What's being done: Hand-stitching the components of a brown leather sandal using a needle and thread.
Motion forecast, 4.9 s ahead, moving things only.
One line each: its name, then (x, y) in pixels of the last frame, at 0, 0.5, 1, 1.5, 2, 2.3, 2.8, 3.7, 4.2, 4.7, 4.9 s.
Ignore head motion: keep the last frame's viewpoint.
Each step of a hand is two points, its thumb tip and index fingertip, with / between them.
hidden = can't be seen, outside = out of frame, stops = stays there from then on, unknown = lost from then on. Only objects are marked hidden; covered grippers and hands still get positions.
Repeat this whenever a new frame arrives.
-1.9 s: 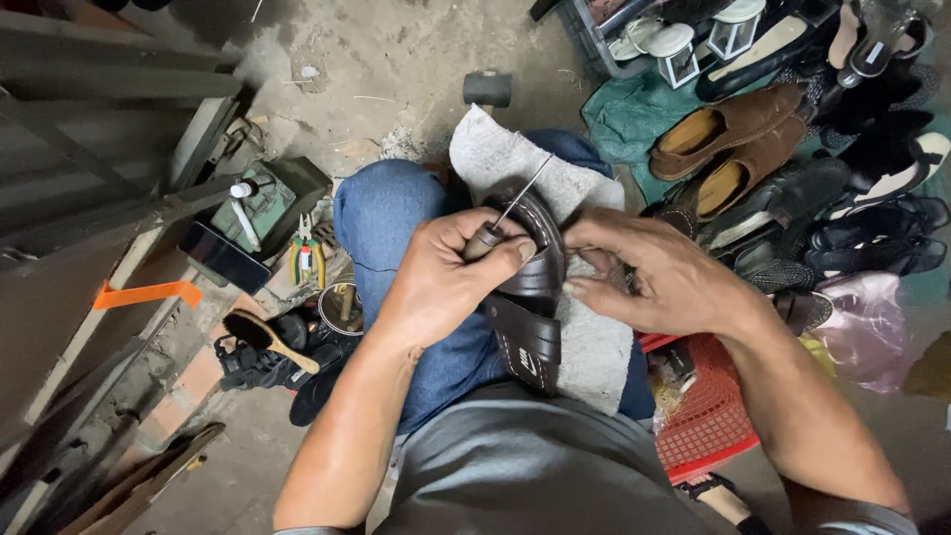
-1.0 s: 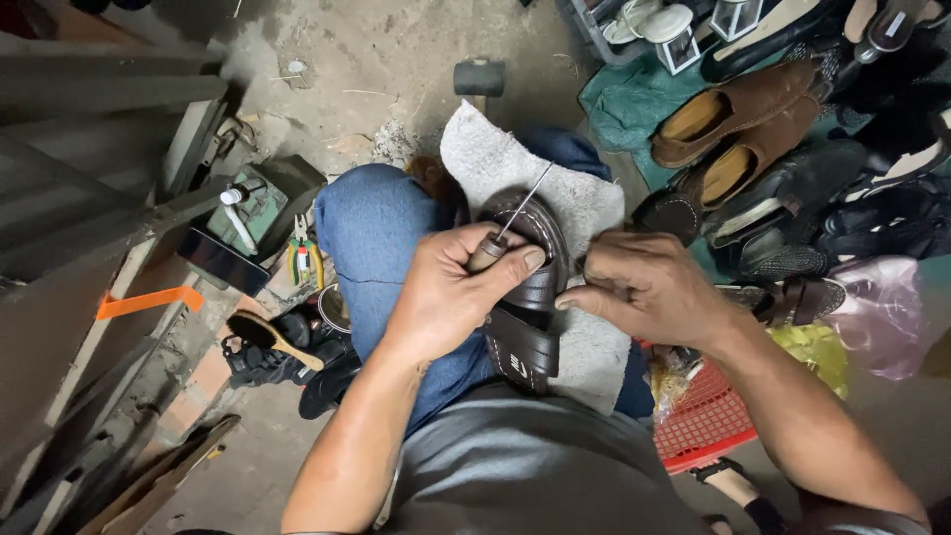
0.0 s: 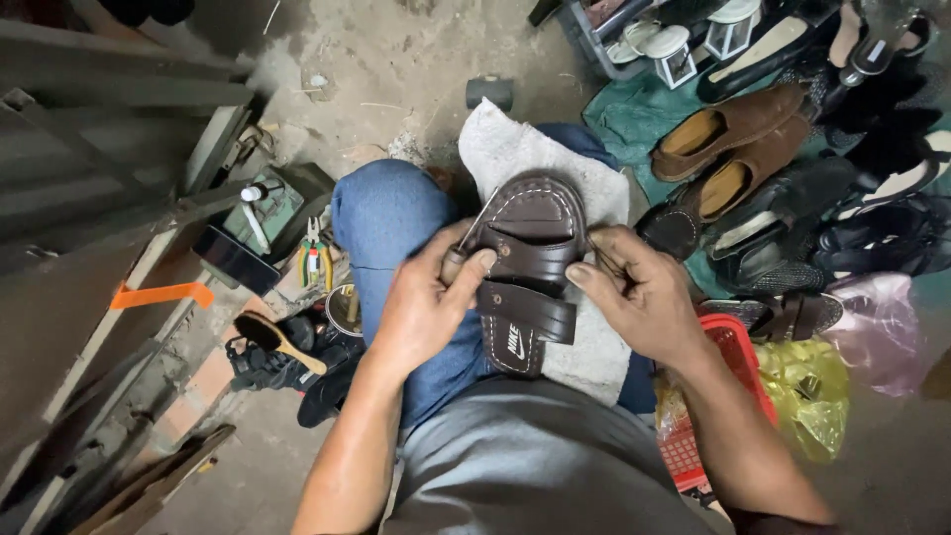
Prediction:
dark brown leather Nike sandal: (529, 275) (528, 283) (524, 284) (522, 277) (538, 278) (543, 283) (546, 280) (572, 335) (597, 328) (570, 327) (571, 326)
wooden-handled stitching awl: (464, 247) (463, 234) (429, 276) (452, 252) (521, 258) (519, 259) (537, 249) (501, 296) (416, 301) (520, 307) (523, 305)
left hand: (482, 266)/(477, 235) (477, 247)/(487, 209) (473, 292)/(466, 297) (495, 259)/(491, 269) (539, 269)/(543, 250) (544, 277)/(553, 267) (563, 264)/(572, 259) (556, 307)/(552, 305) (468, 309)/(428, 245) (512, 331)/(537, 289) (515, 328)/(541, 286)
right hand: (575, 265)/(584, 254) (578, 271)/(586, 257) (650, 210)/(653, 225) (586, 218)/(585, 187) (717, 227)/(702, 269) (593, 287)/(584, 242) (583, 277)/(587, 264) (577, 319)/(550, 250) (628, 315)/(552, 266) (589, 302)/(565, 283) (593, 300)/(568, 282)

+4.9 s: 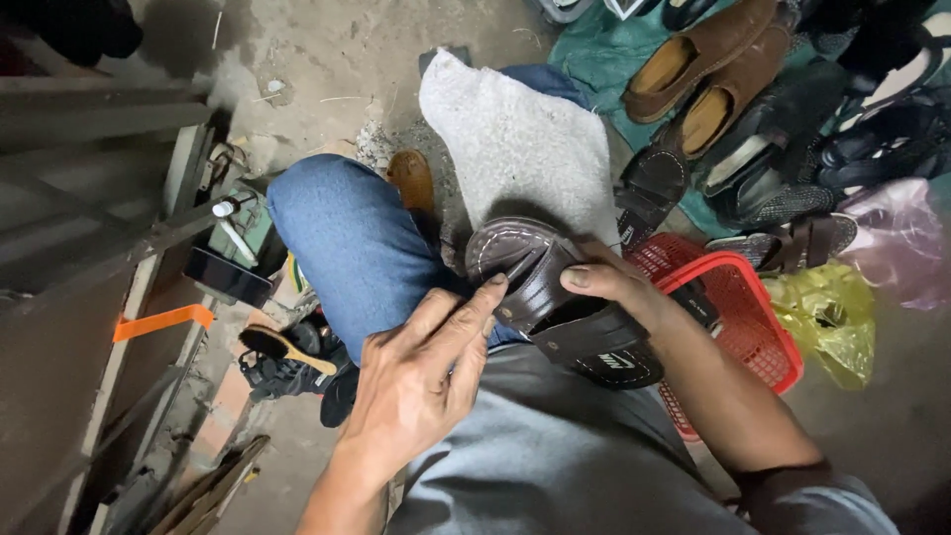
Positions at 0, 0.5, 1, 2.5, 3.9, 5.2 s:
dark brown leather Nike sandal: (562, 303) (565, 301) (567, 301) (463, 260) (482, 293) (452, 313)
wooden-handled stitching awl: (483, 300) (484, 301) (488, 303) (376, 244) (386, 247) (395, 242)
left hand: (479, 325)/(498, 277) (483, 330)/(500, 280) (486, 333)/(499, 282) (397, 238)/(429, 207) (415, 243)/(439, 221) (401, 254)/(411, 237)
right hand: (577, 274)/(553, 257) (583, 272)/(557, 254) (590, 272)/(555, 251) (447, 237)/(486, 231) (452, 243)/(496, 239) (510, 264)/(492, 262)

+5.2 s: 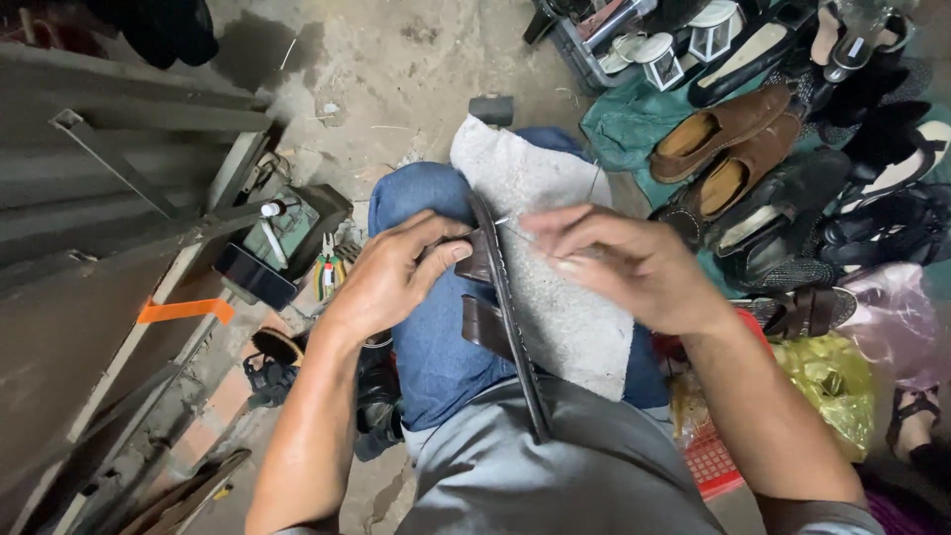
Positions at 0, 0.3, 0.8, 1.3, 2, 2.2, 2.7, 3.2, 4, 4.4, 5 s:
dark brown leather Nike sandal: (499, 309) (503, 311) (509, 311) (503, 310) (517, 306) (509, 305) (509, 305) (509, 303) (517, 299) (521, 302) (511, 304)
wooden-handled stitching awl: (458, 238) (460, 238) (464, 242) (440, 250) (392, 256) (384, 265) (407, 247) (398, 238) (400, 236) (435, 244) (437, 255)
thin dark thread: (572, 208) (527, 219) hidden hidden (449, 238) (444, 246) (452, 237) (447, 233) (452, 222) (459, 231) (465, 233)
left hand: (463, 248)/(471, 236) (472, 247)/(472, 235) (477, 254)/(476, 246) (472, 257)/(422, 265) (429, 265)/(383, 271) (417, 268)/(373, 274) (436, 245)/(402, 264) (454, 248)/(421, 212) (444, 224)/(437, 238) (450, 241)/(467, 238) (456, 246)/(469, 241)
right hand: (570, 261)/(552, 259) (530, 227)/(514, 216) (542, 247)/(486, 210) (491, 250)/(460, 226) (530, 215)/(488, 200) (553, 223)/(508, 179) (489, 243)/(477, 213) (466, 217)/(464, 216) (511, 246)/(529, 217) (554, 310)/(590, 347) (531, 352)/(559, 250)

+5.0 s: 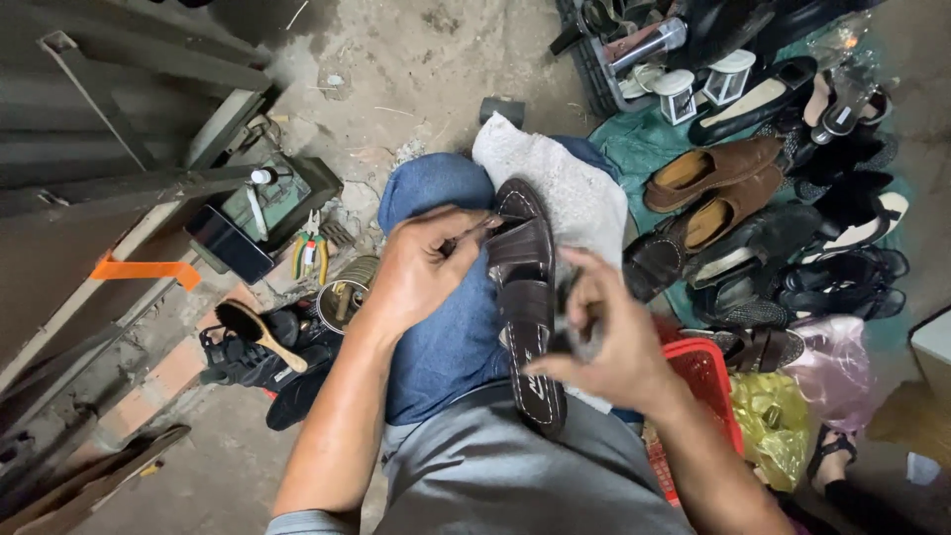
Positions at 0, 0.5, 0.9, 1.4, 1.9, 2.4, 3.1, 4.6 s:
dark brown leather Nike sandal: (526, 302) (584, 300) (585, 302) (586, 304) (527, 289) (512, 297) (512, 297) (593, 299)
wooden-handled stitching awl: (458, 241) (546, 241) (533, 227) (496, 225) hidden hidden (449, 231) (538, 257)
thin dark thread: (490, 223) hidden hidden hidden (448, 224) (558, 221) (533, 227) (474, 202)
left hand: (478, 235)/(493, 232) (542, 238)/(549, 222) (546, 238)/(534, 237) (532, 249)/(534, 247) (257, 267)/(242, 246) (180, 301)/(155, 268) (457, 230)/(475, 220) (521, 296)/(536, 264)
right hand: (535, 352)/(573, 254) (609, 329)/(612, 263) (607, 332)/(611, 273) (608, 340)/(613, 276) (540, 325)/(570, 244) (720, 265)/(725, 294) (556, 251)/(554, 260) (633, 328)/(652, 251)

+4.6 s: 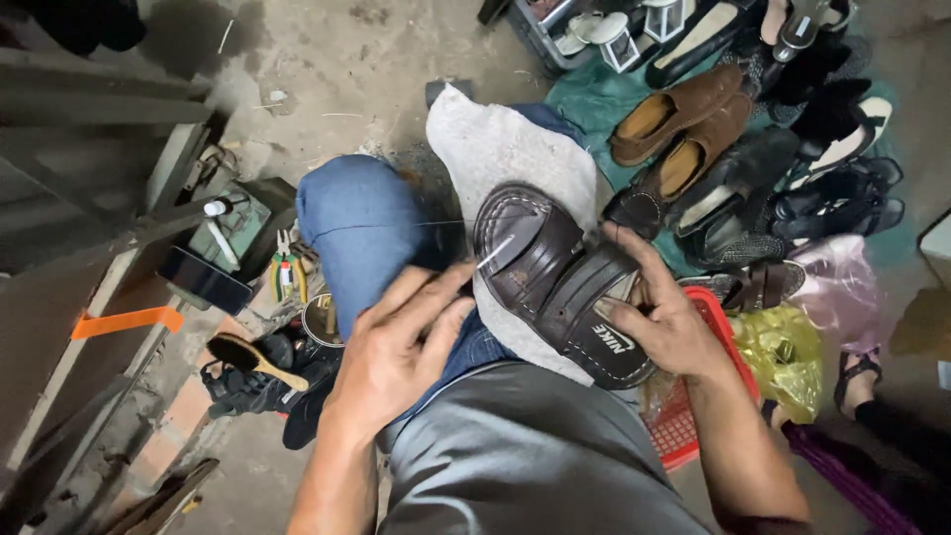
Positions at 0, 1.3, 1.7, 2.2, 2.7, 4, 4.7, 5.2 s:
dark brown leather Nike sandal: (563, 285) (569, 282) (583, 290) (518, 292) (466, 274) (476, 265) (473, 269) (438, 283)
wooden-handled stitching awl: (478, 265) (491, 261) (509, 242) (447, 261) (385, 277) (404, 245) (435, 224) (407, 233)
left hand: (467, 307)/(476, 273) (501, 273)/(522, 259) (494, 266)/(516, 254) (450, 277)/(475, 260) (399, 268)/(425, 243) (430, 246)/(459, 230) (437, 238)/(467, 216) (390, 253)/(399, 229)
right hand: (608, 309)/(614, 227) (613, 308)/(615, 236) (690, 253)/(587, 237) (529, 263)/(521, 245) (455, 273)/(476, 250) (483, 258)/(501, 263) (473, 257)/(497, 264) (484, 364)/(471, 286)

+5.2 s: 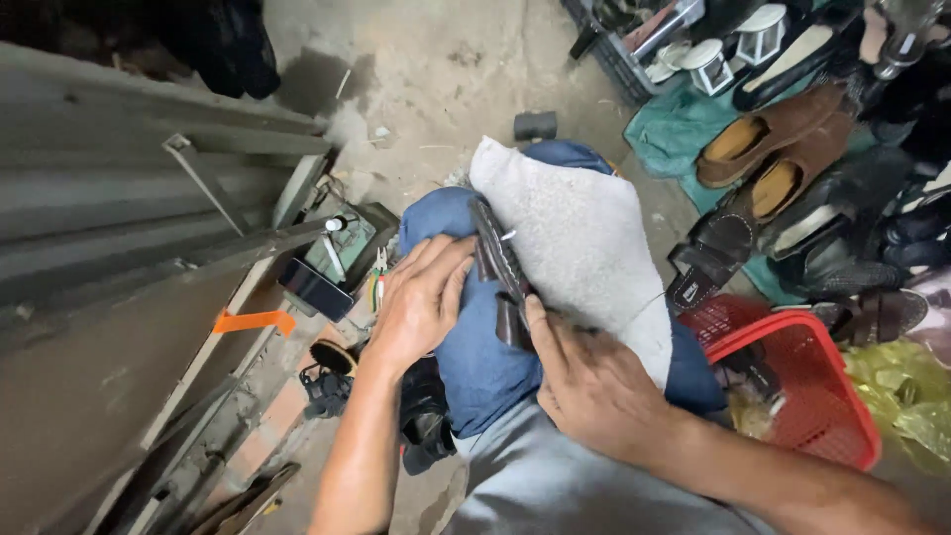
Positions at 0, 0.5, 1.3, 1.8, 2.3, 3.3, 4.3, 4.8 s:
dark brown leather Nike sandal: (508, 294) (514, 324) (522, 315) (525, 305) (535, 321) (535, 318) (519, 303) (530, 313)
wooden-handled stitching awl: (483, 248) (495, 257) (476, 260) (482, 253) (488, 264) (482, 265) (438, 269) (421, 281)
thin dark thread: hidden hidden hidden (532, 226) hidden hidden (472, 256) (452, 246)
left hand: (467, 265)/(475, 244) (487, 272)/(489, 262) (497, 274)/(495, 251) (508, 267)/(492, 258) (506, 277)/(496, 260) (509, 273)/(477, 265) (471, 278)/(436, 283) (446, 281)/(437, 261)
right hand: (549, 371)/(538, 296) (537, 383)/(548, 336) (583, 279)/(563, 279) (548, 243)/(535, 222) (553, 242)/(500, 218) (531, 251)/(499, 230) (544, 251)/(522, 220) (476, 234)/(481, 235)

